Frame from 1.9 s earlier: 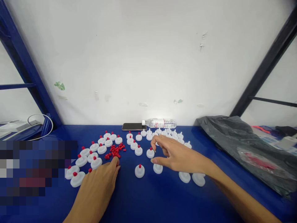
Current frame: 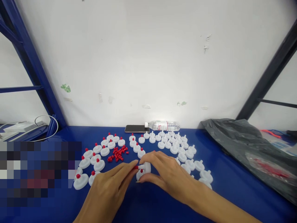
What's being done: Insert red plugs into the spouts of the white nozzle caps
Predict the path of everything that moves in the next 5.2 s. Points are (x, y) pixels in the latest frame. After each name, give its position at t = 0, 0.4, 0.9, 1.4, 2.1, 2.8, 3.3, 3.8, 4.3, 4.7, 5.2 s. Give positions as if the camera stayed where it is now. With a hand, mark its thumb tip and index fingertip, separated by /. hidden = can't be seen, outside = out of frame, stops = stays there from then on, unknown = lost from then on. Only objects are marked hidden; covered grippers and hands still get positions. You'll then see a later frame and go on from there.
white nozzle cap: (147, 167) (145, 175) (157, 150) (154, 171) stops
white nozzle cap: (168, 145) (168, 145) hidden hidden (166, 150) (149, 171) (144, 175) (142, 180) (161, 146) (166, 154) (163, 157)
small red plug: (136, 167) (136, 173) (151, 150) (154, 166) stops
small red plug: hidden hidden hidden hidden hidden (140, 171) (137, 175) (136, 180) (154, 145) (163, 149) (163, 153)
left hand: (134, 171)/(138, 164) (124, 176)/(135, 183) (119, 167)/(121, 160) (112, 171)/(120, 161) (125, 165)/(129, 162) (133, 173)/(141, 170) (128, 175)/(139, 177) (124, 179)/(136, 187) (113, 168)/(113, 160) (113, 168)/(114, 161) (113, 169)/(119, 163)
right hand: (140, 182)/(139, 165) (142, 185)/(140, 175) (150, 154)/(149, 152) (150, 168)/(151, 165) (167, 150)/(169, 151) (142, 185)/(142, 167) (148, 183)/(144, 182) (153, 184)/(145, 196) (158, 149)/(151, 142) (162, 152)/(163, 150) (193, 179)/(185, 167)

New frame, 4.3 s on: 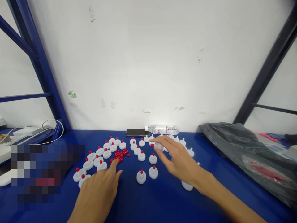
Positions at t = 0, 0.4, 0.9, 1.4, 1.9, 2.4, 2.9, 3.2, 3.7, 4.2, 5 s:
white nozzle cap: (159, 147) (164, 155) (161, 158) stops
white nozzle cap: (187, 185) (187, 185) (187, 183) (171, 176) (157, 161) (151, 169) (147, 172) (147, 178) (161, 147) (168, 172) (170, 175)
small red plug: (152, 146) (161, 151) (162, 154) stops
small red plug: hidden hidden hidden hidden hidden (142, 173) (138, 171) (138, 177) (155, 146) (164, 168) (171, 170)
left hand: (115, 169)/(115, 161) (115, 169)/(116, 163) (115, 170)/(120, 165) (113, 170)/(117, 168) (126, 168)/(128, 173) (137, 179)/(142, 174) (137, 174)/(139, 176) (135, 177)/(139, 180) (117, 169)/(117, 159) (116, 170)/(120, 162) (121, 167)/(122, 169)
right hand: (157, 150)/(150, 144) (161, 154)/(162, 153) (189, 178)/(183, 168) (171, 175)/(172, 178) (151, 169)/(150, 159) (146, 183)/(144, 165) (145, 182)/(140, 169) (144, 191)/(143, 179) (158, 149)/(157, 146) (165, 173)/(166, 171) (172, 153)/(174, 155)

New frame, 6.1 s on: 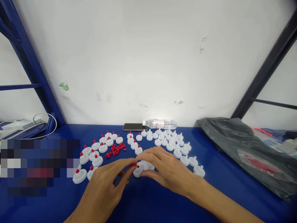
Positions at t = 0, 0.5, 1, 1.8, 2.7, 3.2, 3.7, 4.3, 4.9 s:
white nozzle cap: (146, 165) (143, 169) (144, 170) (144, 175) (164, 141) (166, 157) stops
white nozzle cap: (184, 160) (184, 160) (184, 160) (184, 160) hidden hidden (184, 160) (156, 153) (149, 171)
small red plug: (135, 164) (135, 169) (135, 171) (134, 176) (158, 141) (167, 153) stops
small red plug: hidden hidden hidden hidden hidden hidden (124, 159) (129, 157) (142, 172)
left hand: (133, 168)/(137, 163) (127, 173)/(136, 171) (118, 178)/(137, 172) (129, 175)/(130, 193) (112, 166)/(109, 155) (115, 164)/(115, 157) (119, 167)/(121, 167) (126, 159)/(129, 157) (142, 171)/(145, 174)
right hand: (141, 175)/(136, 160) (141, 179)/(139, 164) (140, 184)/(140, 169) (143, 185)/(140, 171) (162, 141)/(160, 141) (164, 158)/(167, 158) (188, 160)/(187, 159) (150, 159)/(152, 151) (138, 192)/(142, 167)

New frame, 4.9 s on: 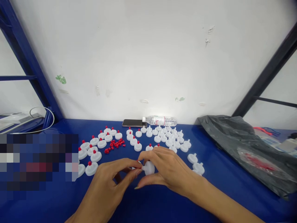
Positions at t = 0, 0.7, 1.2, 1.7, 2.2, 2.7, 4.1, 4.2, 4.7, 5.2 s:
white nozzle cap: (148, 167) (142, 168) (144, 166) (166, 145) (157, 159) stops
white nozzle cap: (196, 176) (196, 176) (196, 176) (196, 176) (196, 176) (194, 177) (126, 167) (124, 167) (130, 166) (150, 195)
small red plug: (141, 168) (134, 169) (135, 165) (158, 144) (158, 154) stops
small red plug: hidden hidden hidden (115, 169) (115, 167) hidden (120, 164) (119, 164) (125, 165) (153, 191)
left hand: (141, 167)/(143, 170) (128, 169)/(131, 180) (132, 169)/(133, 172) (113, 160)/(111, 159) (111, 165)/(113, 171) (117, 166)/(120, 171) (120, 163)/(121, 176) (118, 164)/(122, 176) (124, 166)/(128, 165) (114, 162)/(119, 165)
right hand: (136, 189)/(141, 163) (138, 181)/(139, 175) (140, 176)/(134, 163) (155, 146)/(156, 146) (160, 145)/(161, 148) (198, 177)/(199, 176) (130, 174)/(130, 162) (128, 176)/(131, 165) (135, 175)/(128, 157) (151, 200)/(151, 186)

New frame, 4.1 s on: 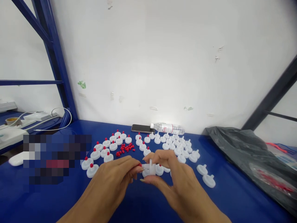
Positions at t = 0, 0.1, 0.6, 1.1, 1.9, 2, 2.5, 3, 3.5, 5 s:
white nozzle cap: (151, 167) (151, 168) (156, 167) (166, 199) (164, 195) stops
white nozzle cap: (209, 180) (209, 180) (209, 180) (209, 180) (195, 177) (182, 177) (156, 175) (157, 175) (159, 181) (162, 183)
small red plug: (140, 165) (140, 166) (144, 167) (166, 197) (166, 189) stops
small red plug: hidden hidden hidden hidden (142, 167) (145, 171) (148, 175) (147, 176) (147, 177) hidden
left hand: (139, 165)/(139, 178) (138, 166)/(140, 178) (140, 169)/(142, 168) (127, 164)/(129, 168) (140, 168)/(146, 169) (144, 171)/(151, 171) (144, 177)/(154, 177) (144, 172)/(151, 172) (136, 175)/(148, 185) (150, 183)/(150, 197)
right hand: (148, 176)/(149, 164) (147, 178)/(151, 168) (152, 178)/(146, 160) (163, 206)/(163, 192) (198, 178)/(197, 178) (184, 178)/(181, 177) (157, 180)/(151, 172) (157, 183)/(154, 166) (154, 192)/(156, 172) (154, 194)/(157, 178)

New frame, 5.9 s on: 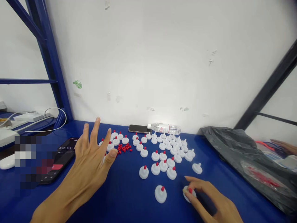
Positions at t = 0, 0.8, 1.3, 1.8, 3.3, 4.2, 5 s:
white nozzle cap: (197, 168) (198, 175) (199, 167) (151, 162) (195, 168) (190, 179) (190, 179)
white nozzle cap: hidden hidden hidden hidden hidden (172, 138) (160, 147)
small red plug: hidden hidden hidden (132, 161) (192, 165) (192, 172) hidden
small red plug: hidden hidden hidden hidden hidden (142, 140) (155, 146)
left hand: (113, 149)/(113, 132) (109, 156)/(114, 159) (107, 156)/(116, 157) (133, 162)/(138, 159) (126, 165)/(129, 159) (144, 138)/(145, 140) (153, 147)/(156, 146)

